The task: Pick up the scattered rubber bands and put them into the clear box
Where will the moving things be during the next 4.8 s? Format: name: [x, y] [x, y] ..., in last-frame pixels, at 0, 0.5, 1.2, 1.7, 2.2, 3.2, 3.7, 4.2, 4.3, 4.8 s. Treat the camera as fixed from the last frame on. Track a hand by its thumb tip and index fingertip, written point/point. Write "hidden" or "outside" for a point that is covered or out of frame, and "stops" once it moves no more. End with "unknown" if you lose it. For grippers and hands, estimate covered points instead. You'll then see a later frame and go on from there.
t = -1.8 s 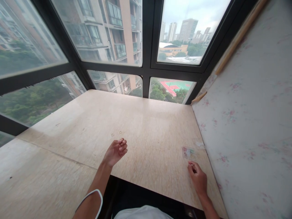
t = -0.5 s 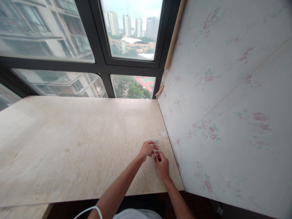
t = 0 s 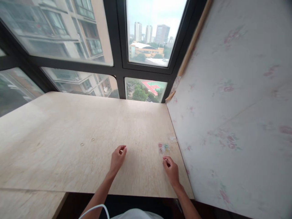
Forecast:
yellow rubber band: [93, 139] [93, 139] [96, 145] [109, 145] hidden hidden hidden hidden hidden hidden
dark rubber band: [82, 144] [82, 144] [82, 144] [82, 144] [82, 144] [82, 144] [82, 144] [85, 147] [89, 151] [126, 149]
left hand: [126, 148]/[126, 147] [110, 158]/[113, 155] [107, 159]/[111, 157] [108, 158]/[112, 156] [109, 157]/[112, 155] [108, 154]/[110, 152] [76, 149]/[76, 146] [82, 147]/[82, 149] [87, 150]/[87, 151] [126, 148]/[124, 149]
right hand: [164, 160]/[162, 160] [110, 148]/[109, 144] [93, 148]/[97, 145] [105, 144]/[107, 144] [154, 150]/[155, 150] [165, 162]/[165, 160] stops

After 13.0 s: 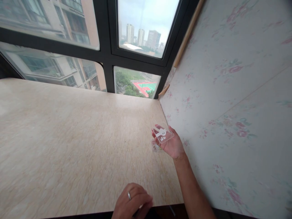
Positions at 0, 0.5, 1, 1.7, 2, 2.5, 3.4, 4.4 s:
clear plastic lid: [163, 134] [157, 147] [159, 147] [163, 142] [162, 142] [160, 144] stops
left hand: [149, 203]/[154, 201] [148, 151]/[155, 133] [154, 153]/[160, 140] [158, 146]/[160, 134] [160, 148]/[160, 134] [158, 149]/[159, 137] [156, 151]/[158, 140] [156, 155]/[158, 146]
right hand: [167, 127]/[157, 126] [157, 135]/[149, 141] [160, 134]/[151, 141] [169, 144]/[166, 133] [167, 145]/[167, 134] [164, 148]/[164, 136] [163, 150]/[161, 139] [161, 150]/[158, 146]

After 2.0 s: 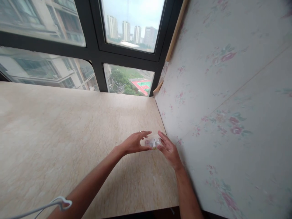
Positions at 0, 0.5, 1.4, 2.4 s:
left hand: [151, 149]/[152, 133] [150, 150]/[151, 137] [148, 151]/[150, 140] [149, 156]/[151, 146]
right hand: [158, 145]/[158, 133] [156, 148]/[157, 136] [155, 150]/[154, 139] [154, 151]/[151, 146]

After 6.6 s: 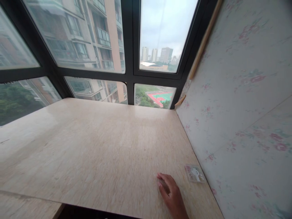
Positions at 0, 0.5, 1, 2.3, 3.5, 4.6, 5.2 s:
right hand: [161, 183]/[157, 176] [162, 183]/[157, 176] [162, 182]/[158, 175] [126, 204]/[121, 186] [119, 206]/[116, 194] [122, 208]/[119, 188] [121, 210]/[117, 192]

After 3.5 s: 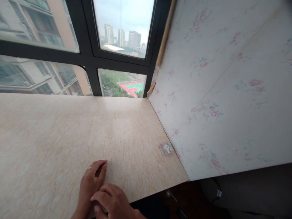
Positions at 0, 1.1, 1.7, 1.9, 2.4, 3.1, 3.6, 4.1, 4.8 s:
right hand: [95, 211]/[90, 201] [100, 210]/[93, 193] [98, 213]/[89, 199] [97, 215]/[87, 207] [97, 214]/[87, 200] [97, 212]/[87, 200] [98, 212]/[89, 193] [99, 213]/[87, 201] [168, 153]/[166, 154]

